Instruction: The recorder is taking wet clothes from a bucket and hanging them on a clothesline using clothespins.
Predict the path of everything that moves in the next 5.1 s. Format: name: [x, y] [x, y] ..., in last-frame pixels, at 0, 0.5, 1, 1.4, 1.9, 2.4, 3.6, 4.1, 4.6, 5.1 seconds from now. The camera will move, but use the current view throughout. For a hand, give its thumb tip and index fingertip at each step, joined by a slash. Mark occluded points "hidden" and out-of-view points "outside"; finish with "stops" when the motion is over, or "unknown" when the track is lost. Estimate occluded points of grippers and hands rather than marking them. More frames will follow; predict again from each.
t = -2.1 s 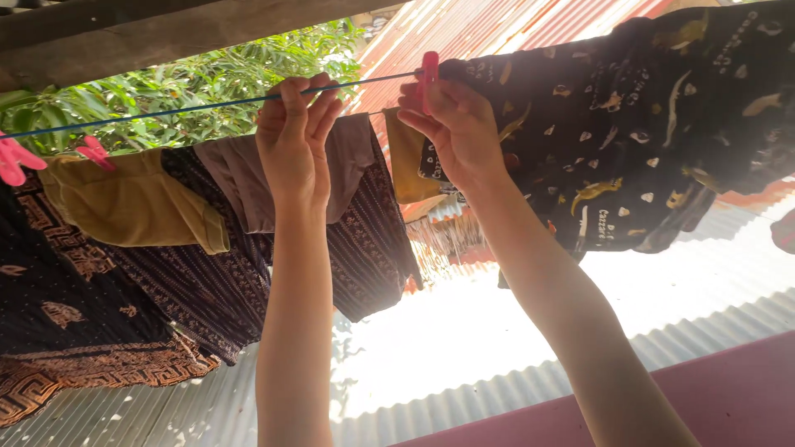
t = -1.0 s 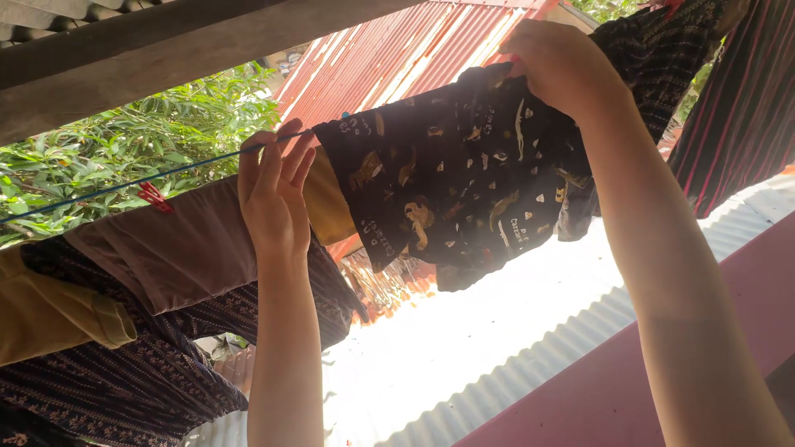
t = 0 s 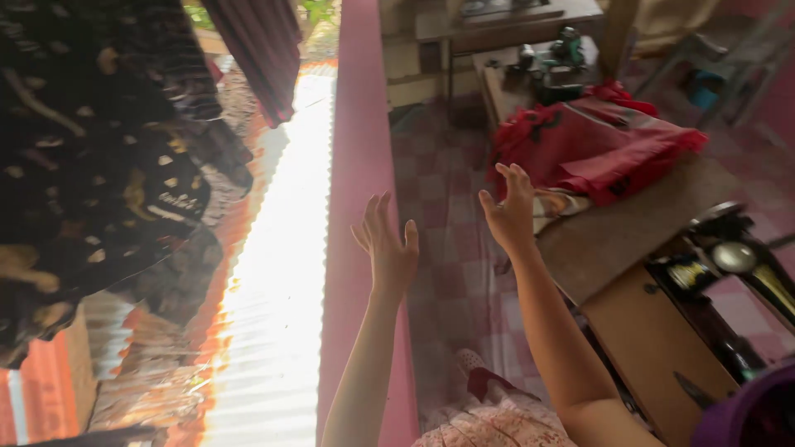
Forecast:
teal camisole: hidden hidden hidden hidden outside [766, 444] outside outside outside [427, 372]
left hand: [410, 225]/[386, 193] [700, 285]/[710, 247] [789, 427]/outside outside/[729, 409] outside outside/[764, 432] outside outside [633, 295]/[628, 287] outside
right hand: [483, 193]/[498, 164] outside outside outside outside outside outside outside outside [565, 180]/[555, 183]

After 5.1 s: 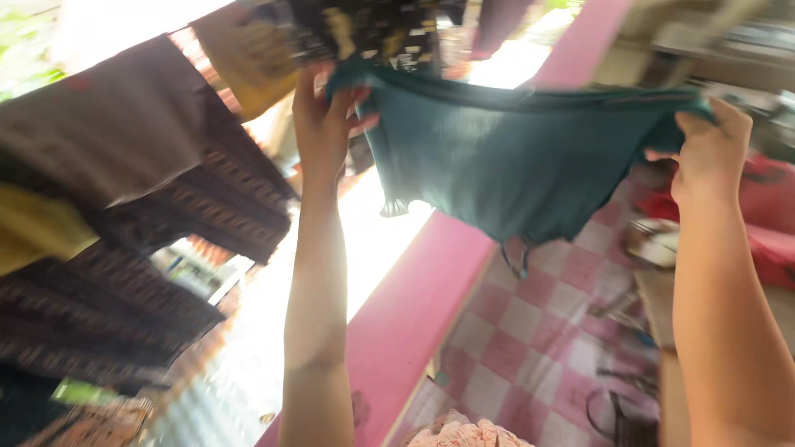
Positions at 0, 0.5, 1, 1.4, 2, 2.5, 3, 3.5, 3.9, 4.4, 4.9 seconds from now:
teal camisole: [503, 155] [232, 65] [123, 35] [125, 90] [94, 100] [94, 100] hidden hidden hidden hidden hidden
left hand: [350, 87]/[339, 68] [53, 26]/outside outside outside [229, 154]/[196, 117] [486, 220]/[488, 198] [745, 446]/[772, 438] outside outside outside outside
right hand: [676, 115]/[666, 113] outside outside outside [324, 55]/[315, 31] [559, 218]/[565, 204] outside outside outside outside outside

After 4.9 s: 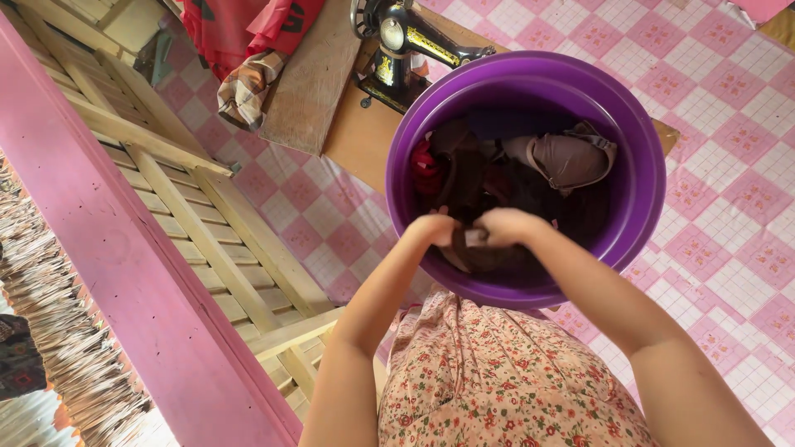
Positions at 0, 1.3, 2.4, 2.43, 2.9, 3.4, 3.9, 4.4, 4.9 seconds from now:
light brown shorts: hidden hidden [523, 139] [523, 139] [526, 135] [485, 143] [492, 91] [503, 190] [488, 209]
dusty pink garment: hidden [422, 249] [474, 271] [474, 273] [521, 301] [521, 301] [521, 301] hidden hidden
left hand: [449, 237]/[459, 224] [408, 178]/[409, 166] [476, 206]/[477, 183] [475, 204]/[477, 184] [450, 232]/[452, 194] [478, 153]/[459, 107] [462, 28]/outside [423, 96]/[418, 59] [408, 150]/[411, 137]
right hand: [485, 245]/[475, 229] [492, 182]/[483, 149] [498, 188]/[487, 175] [502, 182]/[492, 167] [529, 153]/[557, 149] [499, 134]/[492, 123] [549, 106]/[562, 93] [602, 88]/[595, 84] [523, 138]/[520, 131]

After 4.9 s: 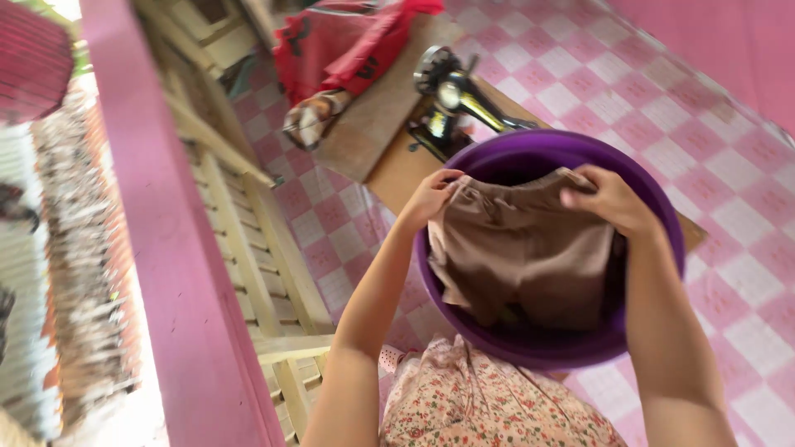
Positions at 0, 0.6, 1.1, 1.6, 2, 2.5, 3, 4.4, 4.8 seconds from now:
light brown shorts: [522, 248] [286, 232] outside outside outside outside hidden hidden hidden
left hand: [459, 182]/[463, 172] [146, 290]/[137, 271] outside outside unknown
right hand: [565, 190]/[563, 184] [360, 169]/[350, 158] outside outside outside outside unknown

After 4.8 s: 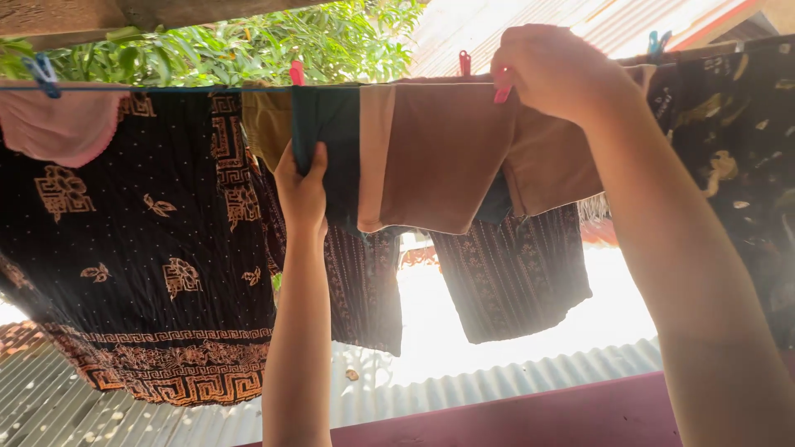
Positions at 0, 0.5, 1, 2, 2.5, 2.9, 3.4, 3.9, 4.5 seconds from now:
pink plastic clothespin: [503, 84] [544, 47] hidden hidden hidden hidden hidden hidden hidden
teal camisole: [329, 143] [438, 160] stops
left hand: [325, 143]/[324, 131] [361, 217]/[375, 200] outside outside unknown
right hand: [511, 75]/[503, 74] [614, 175]/[670, 126] outside unknown

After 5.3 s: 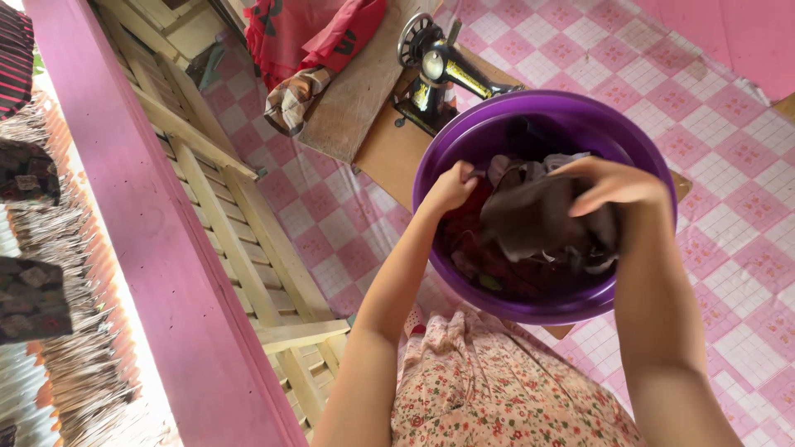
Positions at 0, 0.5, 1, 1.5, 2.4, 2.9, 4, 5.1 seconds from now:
dark brown bra: [540, 217] [540, 206] [611, 101] [495, 231] outside outside outside hidden
left hand: [476, 183]/[475, 169] [470, 191]/[467, 191] [468, 129]/[498, 134] [463, 229]/[442, 186] outside unknown
right hand: [572, 216]/[542, 185] [569, 190]/[570, 181] [682, 29]/[661, 25] [496, 222]/[487, 205] outside unknown

